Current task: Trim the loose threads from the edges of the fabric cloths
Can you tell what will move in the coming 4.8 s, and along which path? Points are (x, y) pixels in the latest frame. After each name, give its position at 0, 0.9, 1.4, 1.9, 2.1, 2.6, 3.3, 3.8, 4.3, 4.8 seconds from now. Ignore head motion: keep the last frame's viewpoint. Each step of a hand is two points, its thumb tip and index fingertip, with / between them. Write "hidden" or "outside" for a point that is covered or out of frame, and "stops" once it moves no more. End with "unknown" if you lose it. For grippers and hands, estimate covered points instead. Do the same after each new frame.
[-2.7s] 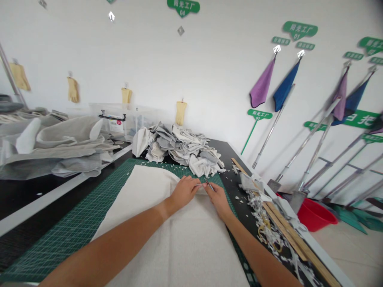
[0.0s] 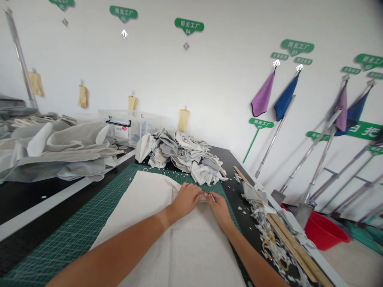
large white-and-grey cloth: (172, 238) (171, 242) (171, 246) stops

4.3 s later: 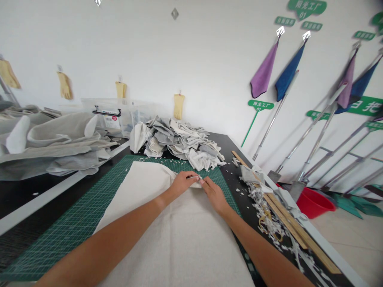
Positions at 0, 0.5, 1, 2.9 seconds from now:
large white-and-grey cloth: (171, 230) (171, 229) (171, 229) (177, 219)
left hand: (198, 178)/(200, 179) (199, 177)/(200, 178) (198, 177)/(200, 178) (209, 142)/(197, 143)
right hand: (203, 181)/(205, 188) (203, 181)/(204, 187) (202, 181)/(204, 187) (203, 121)/(208, 126)

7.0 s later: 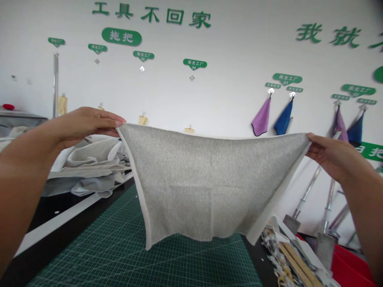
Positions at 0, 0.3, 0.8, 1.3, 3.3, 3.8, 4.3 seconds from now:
large white-and-grey cloth: (209, 187) (211, 187) (212, 194) (203, 220) (82, 182) (83, 177) (83, 171)
right hand: (306, 138)/(306, 136) (310, 139)/(310, 137) (306, 143)/(306, 140) (239, 144)/(235, 148) (209, 201)/(207, 206) (190, 189)/(188, 194) (177, 164)/(175, 161)

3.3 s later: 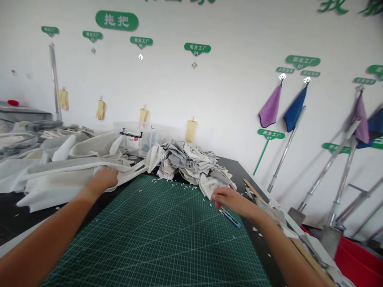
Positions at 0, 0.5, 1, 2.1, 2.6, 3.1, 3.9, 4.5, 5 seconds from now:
large white-and-grey cloth: (81, 177) (83, 172) (82, 168) (79, 177) stops
smaller grey cloth: hidden hidden (176, 155) (163, 167) (194, 206) (178, 209) (192, 210) (183, 214) (183, 249)
left hand: (116, 179)/(117, 173) (107, 172)/(99, 166) (109, 165)/(102, 161) (129, 154)/(130, 151) (198, 203)/(187, 217) (196, 221)/(194, 219) (189, 205)/(193, 205) (165, 164)/(171, 161) (170, 235)/(177, 220)
right hand: (215, 198)/(213, 203) (194, 184)/(192, 189) (179, 158)/(178, 155) (184, 150)/(184, 153) (203, 190)/(204, 200) (200, 213)/(201, 225) (204, 212)/(202, 215) (226, 189)/(220, 187) (209, 232)/(204, 231)

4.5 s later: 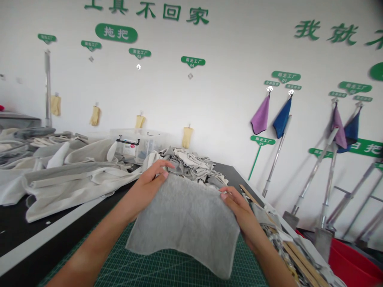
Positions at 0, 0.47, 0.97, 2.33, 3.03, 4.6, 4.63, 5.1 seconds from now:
smaller grey cloth: (184, 221) (184, 257) (186, 249) (185, 249) (186, 255) (176, 257) (176, 256) (176, 248)
left hand: (167, 172)/(172, 169) (171, 243)/(178, 227) outside/(189, 278) outside outside/(172, 286) (150, 203)/(154, 199) (155, 210)/(160, 205) (165, 193)/(168, 195)
right hand: (224, 194)/(218, 193) (208, 238)/(204, 238) outside/(185, 272) outside/(191, 286) outside/(194, 286) (197, 254)/(198, 263) (197, 249)/(198, 258) (219, 205)/(213, 205)

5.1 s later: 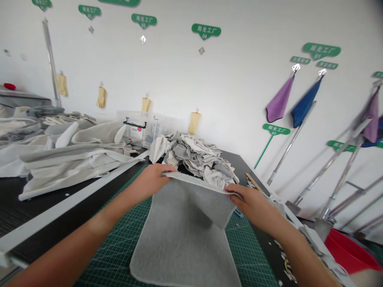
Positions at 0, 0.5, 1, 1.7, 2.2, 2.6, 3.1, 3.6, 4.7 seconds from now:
blue thread snips: (238, 212) hidden hidden (235, 208) (234, 208) (224, 195) (185, 185) (180, 184) hidden
smaller grey cloth: (187, 230) (215, 165) (195, 215) (181, 241) (176, 250) (174, 253) (170, 246) (167, 251) (168, 263)
left hand: (176, 177)/(179, 180) (180, 94)/(182, 112) (182, 137)/(182, 144) unknown

